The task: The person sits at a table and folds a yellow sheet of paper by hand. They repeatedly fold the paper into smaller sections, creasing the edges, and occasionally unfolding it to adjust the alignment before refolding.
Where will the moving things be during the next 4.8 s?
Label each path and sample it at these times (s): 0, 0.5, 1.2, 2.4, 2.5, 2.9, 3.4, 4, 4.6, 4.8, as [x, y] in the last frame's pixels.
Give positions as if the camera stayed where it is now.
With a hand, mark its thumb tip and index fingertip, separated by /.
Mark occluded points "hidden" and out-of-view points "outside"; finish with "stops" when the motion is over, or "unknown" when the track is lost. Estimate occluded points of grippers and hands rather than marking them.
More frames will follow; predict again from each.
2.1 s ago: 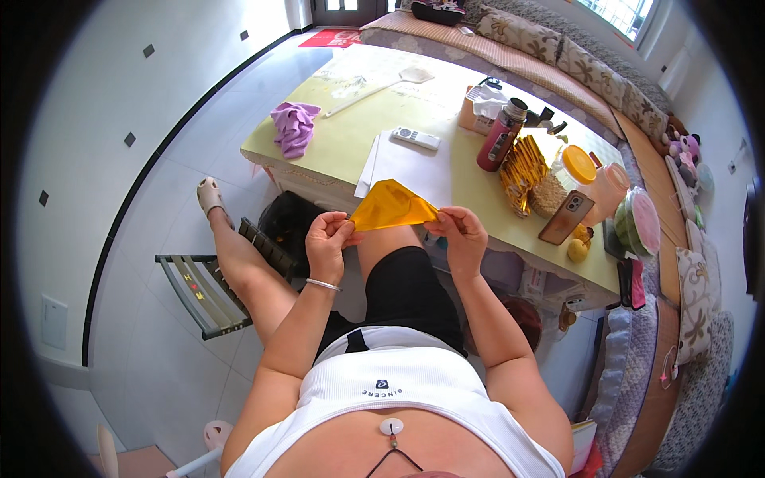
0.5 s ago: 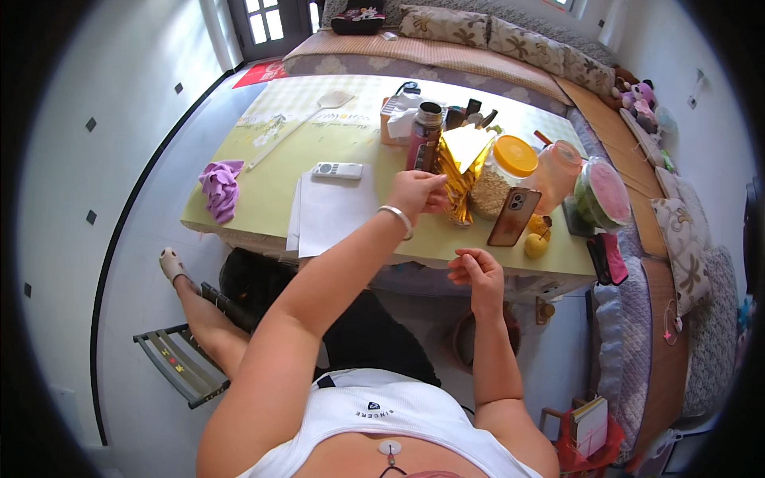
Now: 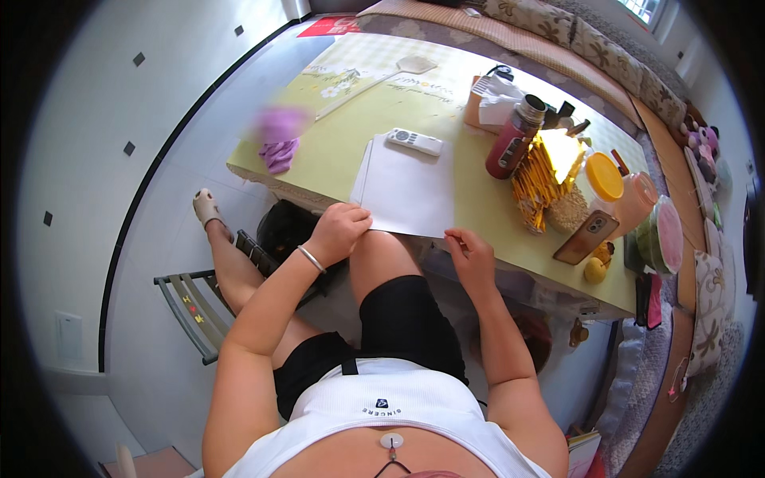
left hand: [360, 231]/[367, 223] [365, 212]/[364, 210] [374, 181]/[372, 169] [404, 223]/[395, 184] [405, 227]/[396, 185] [386, 226]/[379, 191] [374, 183]/[373, 171] [377, 186]/[372, 190] [389, 195]/[402, 185] [378, 203]/[396, 190]
right hand: [450, 239]/[449, 234] [444, 224]/[451, 203] [451, 188]/[458, 194] [447, 186]/[458, 185] [445, 187]/[458, 177] [430, 217]/[440, 184] [445, 179]/[452, 168] [450, 182]/[453, 190] [439, 189]/[443, 172] [421, 218]/[419, 193]

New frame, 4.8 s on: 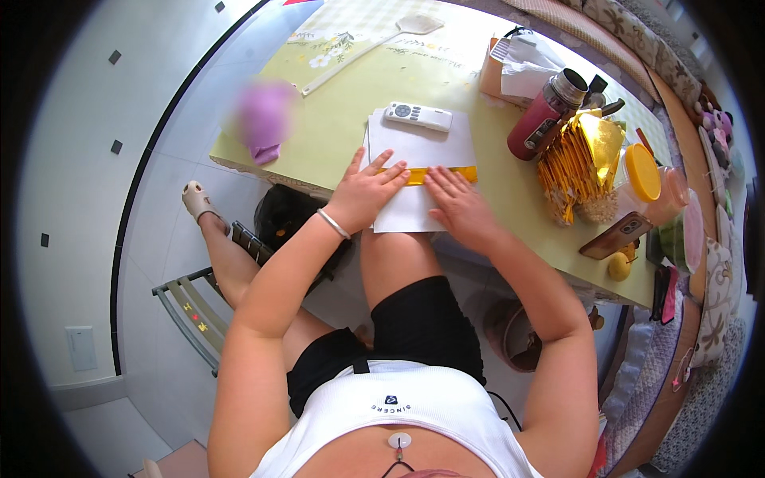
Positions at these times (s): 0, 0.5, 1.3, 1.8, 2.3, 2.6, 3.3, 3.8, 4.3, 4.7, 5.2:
gold foil paper sheet: [422, 176] [436, 174] [419, 199] [426, 194] [430, 189] [429, 181] [434, 178] [433, 172] [425, 161] stops
left hand: [386, 190]/[405, 173] [422, 186]/[412, 178] [404, 196]/[411, 178] [390, 226]/[389, 222] [396, 189]/[389, 187] [401, 175]/[395, 158] [432, 235]/[427, 180] [405, 196]/[403, 163] [447, 186]/[438, 191] [440, 177]/[432, 184] [422, 188]/[414, 186]
right hand: [436, 206]/[432, 177] [462, 177]/[461, 174] [460, 216]/[454, 206] [448, 228]/[450, 221] [464, 185]/[470, 187] [458, 174]/[469, 177] [425, 201]/[436, 164] [467, 209]/[464, 191] [468, 181]/[475, 178] [449, 200]/[453, 170] [431, 221]/[436, 178]

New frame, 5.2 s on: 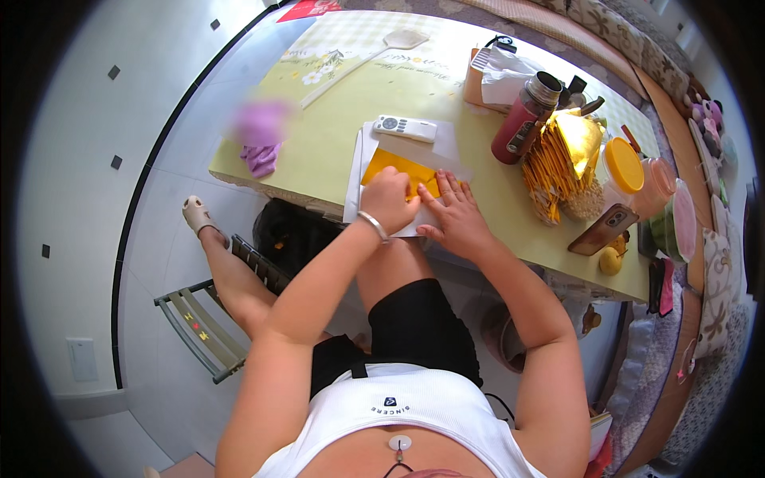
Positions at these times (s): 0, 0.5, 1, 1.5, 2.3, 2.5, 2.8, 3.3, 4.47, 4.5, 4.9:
gold foil paper sheet: [410, 174] [410, 200] [415, 194] [415, 194] [419, 198] [422, 203] [413, 226] [405, 213] [477, 220] [491, 202] [568, 133]
left hand: [410, 195]/[402, 194] [378, 219]/[388, 210] [395, 193]/[396, 177] [395, 189]/[395, 176] [397, 194]/[399, 179] [399, 205]/[404, 195] [379, 236]/[388, 214] [360, 224]/[361, 220] [422, 246]/[421, 240] [439, 235]/[438, 228] [553, 141]/[549, 143]
right hand: [420, 227]/[423, 185] [439, 226]/[434, 211] [414, 209]/[419, 202] [414, 206]/[407, 191] [438, 179]/[422, 149] [442, 195]/[426, 176] [453, 231]/[445, 206] [454, 224]/[454, 219] [552, 249]/[545, 233] [568, 249]/[560, 230] [547, 254]/[541, 245]

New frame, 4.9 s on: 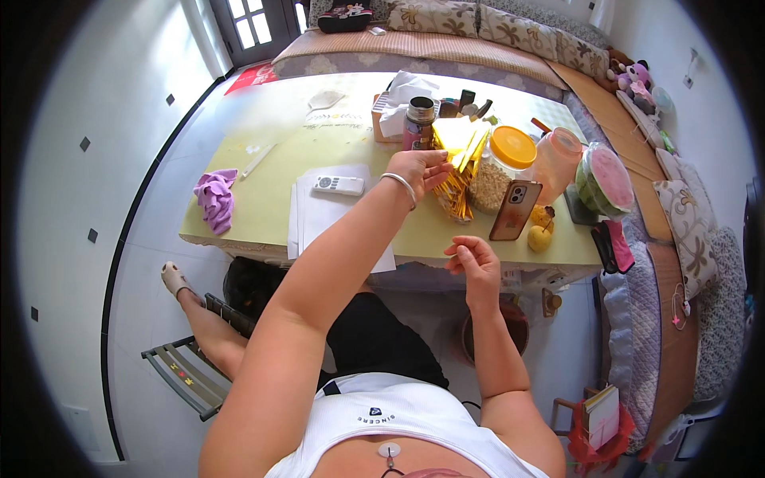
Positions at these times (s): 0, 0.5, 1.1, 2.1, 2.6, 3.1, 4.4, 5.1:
gold foil paper sheet: [329, 215] [344, 233] [348, 220] [350, 217] [348, 222] [345, 224] [344, 233] [348, 192]
left hand: [442, 152]/[442, 154] [321, 274]/[320, 255] [314, 224]/[310, 225] [359, 265]/[352, 224] [316, 220]/[312, 207] [311, 221]/[311, 222] [301, 254]/[318, 237] [338, 208]/[341, 209]
right hand: [461, 246]/[454, 239] [386, 267]/[382, 256] [385, 217]/[394, 223] [355, 246]/[360, 214] [383, 218]/[386, 202] [386, 205]/[386, 210] [389, 240]/[383, 222] [381, 215]/[391, 171]

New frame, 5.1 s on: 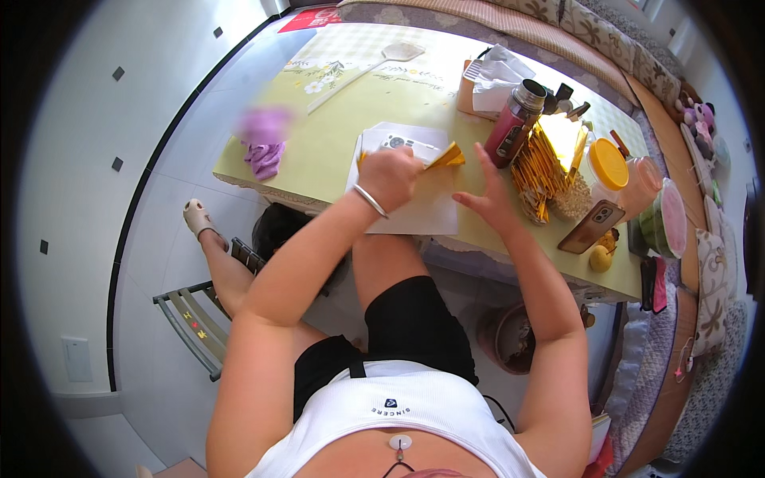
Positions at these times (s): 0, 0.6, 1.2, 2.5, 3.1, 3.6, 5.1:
gold foil paper sheet: [424, 161] [413, 196] [403, 194] [409, 208] [410, 207] [412, 200] [403, 192]
left hand: [408, 175]/[411, 178] [397, 231]/[405, 199] [384, 220]/[381, 208] [377, 229]/[372, 223] [376, 231]/[371, 225] [379, 210]/[372, 206] [419, 246]/[404, 197]
right hand: [454, 194]/[474, 148] [432, 233]/[433, 232] [429, 218]/[433, 213] [452, 185]/[461, 165] [444, 190]/[441, 171] [458, 180]/[459, 177] [436, 183]/[449, 187]

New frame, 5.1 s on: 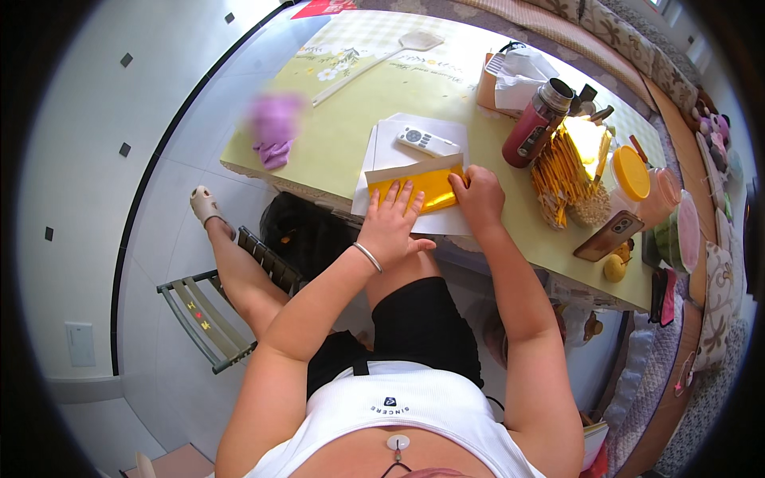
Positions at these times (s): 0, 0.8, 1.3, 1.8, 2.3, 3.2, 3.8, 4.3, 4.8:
gold foil paper sheet: [418, 188] [417, 186] [416, 169] [415, 166] [415, 168] [412, 163] [411, 166] [407, 191] [413, 190]
left hand: [433, 245]/[419, 193] [391, 217]/[390, 178] [425, 208]/[423, 205] [428, 208]/[424, 200] [431, 208]/[423, 201] [420, 187]/[413, 194] [407, 191]/[403, 190] [378, 207]/[383, 203] [388, 185]/[390, 167]
right hand: [454, 180]/[467, 184] [457, 214]/[454, 191] [452, 210]/[450, 200] [446, 217]/[441, 197] [457, 210]/[457, 208] [450, 180]/[458, 176] [416, 229]/[418, 185] [435, 225]/[427, 209] [412, 202]/[421, 203]

